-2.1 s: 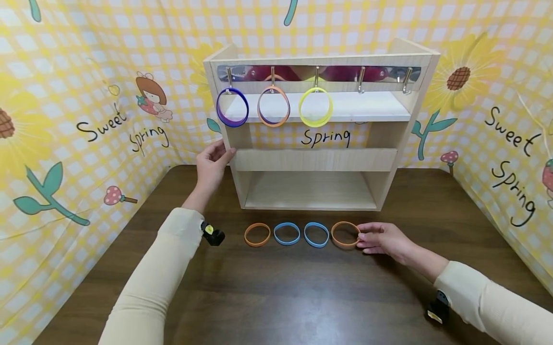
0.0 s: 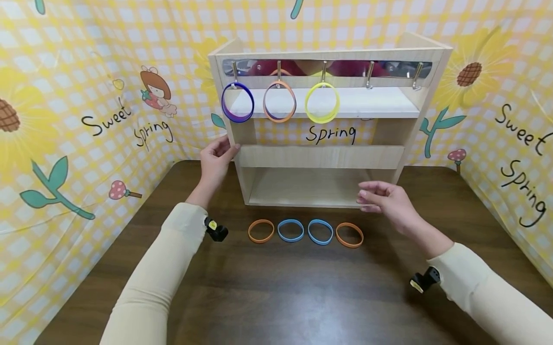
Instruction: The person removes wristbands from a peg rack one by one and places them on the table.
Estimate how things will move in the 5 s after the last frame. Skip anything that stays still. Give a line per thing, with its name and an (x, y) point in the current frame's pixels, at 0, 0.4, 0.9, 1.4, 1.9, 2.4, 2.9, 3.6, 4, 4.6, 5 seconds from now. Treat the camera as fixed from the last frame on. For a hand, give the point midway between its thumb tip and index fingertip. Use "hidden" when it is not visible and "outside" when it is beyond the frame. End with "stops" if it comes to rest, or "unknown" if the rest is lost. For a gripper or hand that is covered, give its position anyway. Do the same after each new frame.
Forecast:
yellow wristband: (322, 103) (322, 103) (322, 103) (322, 103) (322, 103) (322, 103) (325, 99) (332, 101) (343, 119) (354, 157) (365, 178)
right hand: (348, 190) (338, 166) (332, 142) (329, 124) (323, 117) (322, 114) (325, 108) (335, 108) (346, 125) (358, 158) (369, 177)

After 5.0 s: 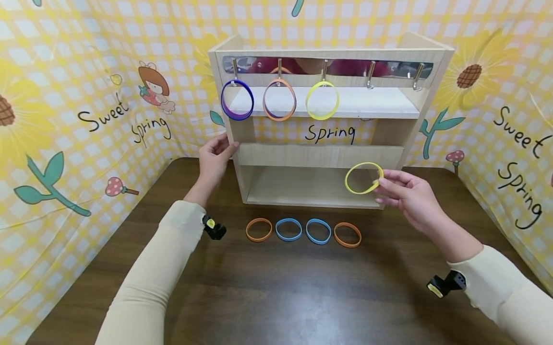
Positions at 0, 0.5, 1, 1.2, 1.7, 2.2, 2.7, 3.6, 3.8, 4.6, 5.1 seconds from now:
yellow wristband: (364, 178) (373, 199) (378, 216) (379, 222) (380, 233) (381, 236) stops
right hand: (368, 177) (375, 197) (380, 213) (381, 219) (380, 228) (379, 231) (378, 232) (378, 232) (380, 230) (365, 194) (346, 173)

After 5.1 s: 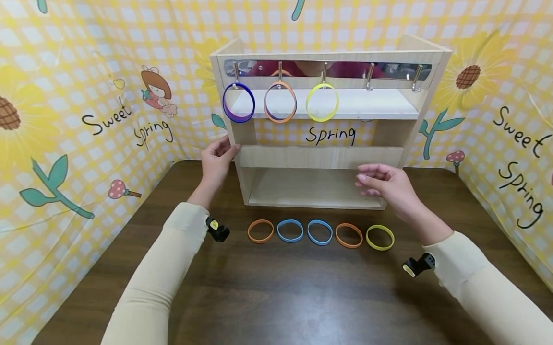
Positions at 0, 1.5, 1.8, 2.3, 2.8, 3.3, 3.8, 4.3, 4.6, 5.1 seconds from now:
yellow wristband: (322, 103) (322, 103) (321, 102) (319, 102) (319, 100) (325, 99) (322, 130) (302, 175) (287, 201) (271, 234)
right hand: (347, 174) (324, 115) (320, 115) (317, 115) (322, 109) (327, 110) (324, 138) (306, 177) (290, 200) (275, 229)

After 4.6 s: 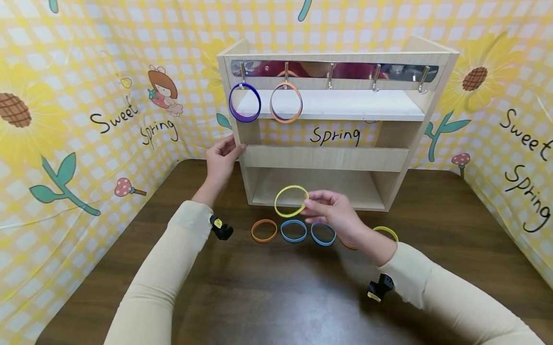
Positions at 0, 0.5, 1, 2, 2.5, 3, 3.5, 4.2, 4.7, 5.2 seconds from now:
yellow wristband: (291, 201) (275, 234) (267, 247) (266, 258) stops
right hand: (294, 200) (279, 229) (271, 240) (267, 250) (267, 252) (267, 252) (270, 227) (281, 158) (288, 125) (286, 118)

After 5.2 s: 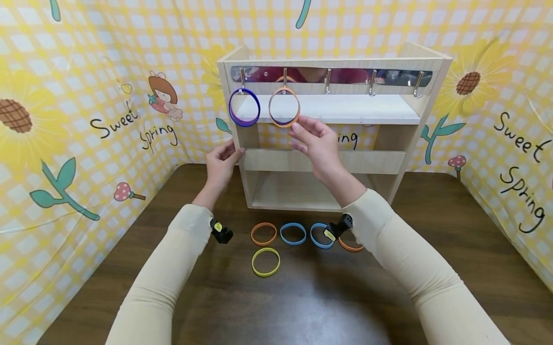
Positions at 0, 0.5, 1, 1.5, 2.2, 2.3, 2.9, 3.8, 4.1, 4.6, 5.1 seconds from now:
orange wristband: (284, 107) (283, 107) (282, 106) (280, 116) (287, 162) (288, 168) (290, 206) (294, 247) (296, 253) (297, 260) (296, 260)
right hand: (285, 122) (282, 121) (284, 116) (284, 126) (291, 165) (292, 170) (294, 205) (297, 241) (300, 246) (299, 251) (297, 253)

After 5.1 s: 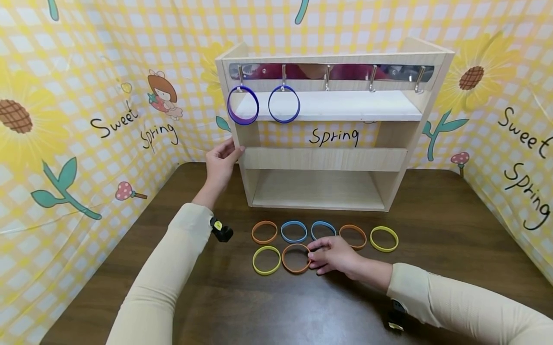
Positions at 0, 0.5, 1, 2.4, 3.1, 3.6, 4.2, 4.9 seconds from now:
dark blue wristband: (284, 104) (284, 104) (284, 104) (284, 104) (284, 104) (281, 105) (281, 103) (292, 113)
right hand: (298, 251) (297, 251) (298, 251) (288, 145) (285, 117) (281, 117) (284, 114) (296, 123)

